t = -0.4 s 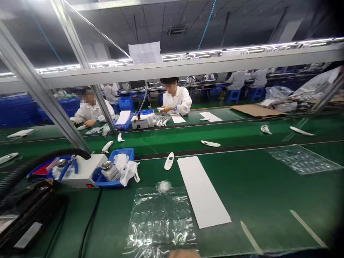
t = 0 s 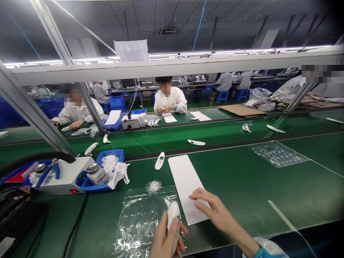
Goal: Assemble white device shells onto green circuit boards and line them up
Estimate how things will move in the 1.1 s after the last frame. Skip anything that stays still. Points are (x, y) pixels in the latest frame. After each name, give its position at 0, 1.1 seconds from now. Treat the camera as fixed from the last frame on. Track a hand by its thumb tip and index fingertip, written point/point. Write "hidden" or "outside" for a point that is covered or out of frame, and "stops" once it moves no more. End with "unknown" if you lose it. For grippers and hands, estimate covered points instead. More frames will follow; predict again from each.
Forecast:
white thermometer with button cover: (173, 217) (176, 203)
left hand: (176, 210)/(180, 212) (167, 186)/(184, 204)
right hand: (194, 207)/(188, 204) (183, 192)/(185, 197)

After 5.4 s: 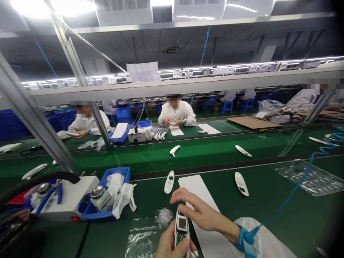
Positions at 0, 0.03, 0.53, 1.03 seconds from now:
white thermometer body with green circuit board: (182, 229) (180, 231) (171, 244) (152, 242)
left hand: (187, 234)/(188, 221) (187, 235)/(188, 224) (179, 244)/(174, 228) (161, 243)/(160, 234)
right hand: (180, 204)/(174, 209) (180, 204)/(174, 208) (176, 227)/(177, 238) (175, 227)/(176, 235)

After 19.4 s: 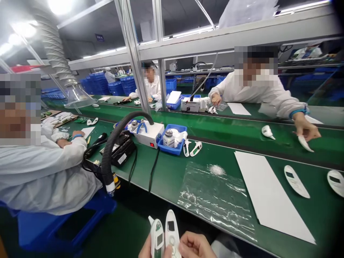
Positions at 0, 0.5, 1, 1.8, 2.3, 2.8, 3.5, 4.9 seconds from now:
white thermometer body with green circuit board: hidden hidden (170, 213) (182, 202) (214, 206) (248, 210) (253, 179) (238, 193)
white front shell with buttons: hidden hidden (198, 216) (188, 203) (219, 209) (255, 215) (257, 181) (240, 193)

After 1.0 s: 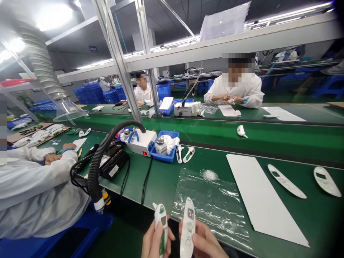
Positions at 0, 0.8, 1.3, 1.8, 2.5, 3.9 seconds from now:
white thermometer body with green circuit board: (161, 228) (174, 215) (206, 216) (240, 218) (243, 183) (229, 200)
white front shell with buttons: (188, 229) (179, 216) (212, 219) (247, 222) (248, 186) (230, 200)
left hand: (162, 217)/(168, 215) (181, 221)/(181, 210) unknown
right hand: (195, 241)/(181, 231) (175, 250)/(172, 226) unknown

